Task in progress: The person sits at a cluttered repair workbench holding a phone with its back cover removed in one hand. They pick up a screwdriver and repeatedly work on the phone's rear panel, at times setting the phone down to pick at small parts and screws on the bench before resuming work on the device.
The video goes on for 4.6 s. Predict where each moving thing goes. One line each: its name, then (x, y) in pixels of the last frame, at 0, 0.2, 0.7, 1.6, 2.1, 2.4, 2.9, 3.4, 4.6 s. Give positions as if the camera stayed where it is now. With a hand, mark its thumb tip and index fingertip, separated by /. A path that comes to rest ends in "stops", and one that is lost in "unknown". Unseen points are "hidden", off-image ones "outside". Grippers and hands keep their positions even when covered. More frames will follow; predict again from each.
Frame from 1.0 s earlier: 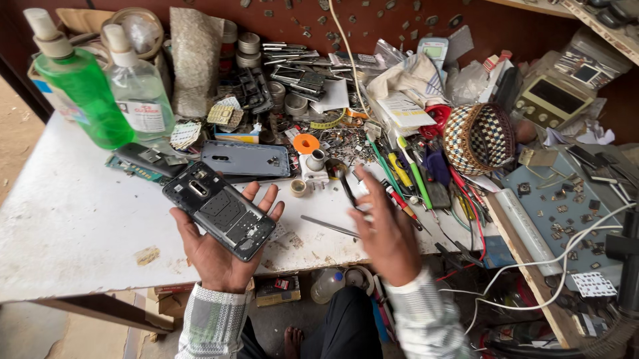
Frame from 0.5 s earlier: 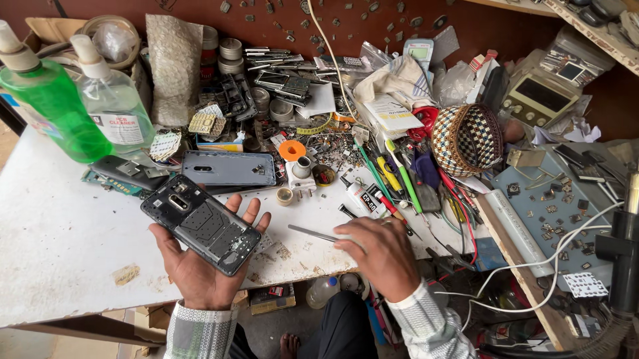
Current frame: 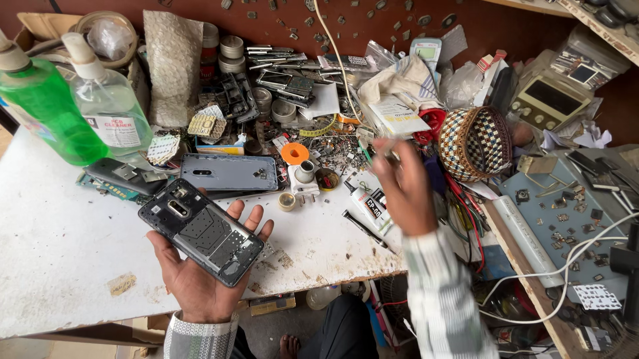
black phone without back cover: (201, 231) (199, 233) (195, 240) (193, 242) (194, 242) (198, 238) (200, 234) (197, 232) (188, 239)
metal tweezers: (346, 156) (354, 127) (352, 138) (347, 138) (350, 139) (345, 164) (342, 165) (346, 188) (338, 139)
left hand: (146, 238)/(201, 195) (143, 238)/(198, 195) (141, 244)/(192, 202) (138, 244)/(192, 204) (140, 246)/(189, 204) (140, 242)/(198, 199) (143, 241)/(200, 194) (141, 243)/(197, 196) (133, 244)/(187, 197)
right hand: (376, 162)/(376, 149) (342, 143)/(348, 135) (338, 150)/(344, 143) (331, 152)/(337, 148) (340, 147)/(340, 145) (335, 177)/(337, 176) (332, 177)/(334, 172) (333, 202)/(339, 194) (324, 151)/(331, 147)

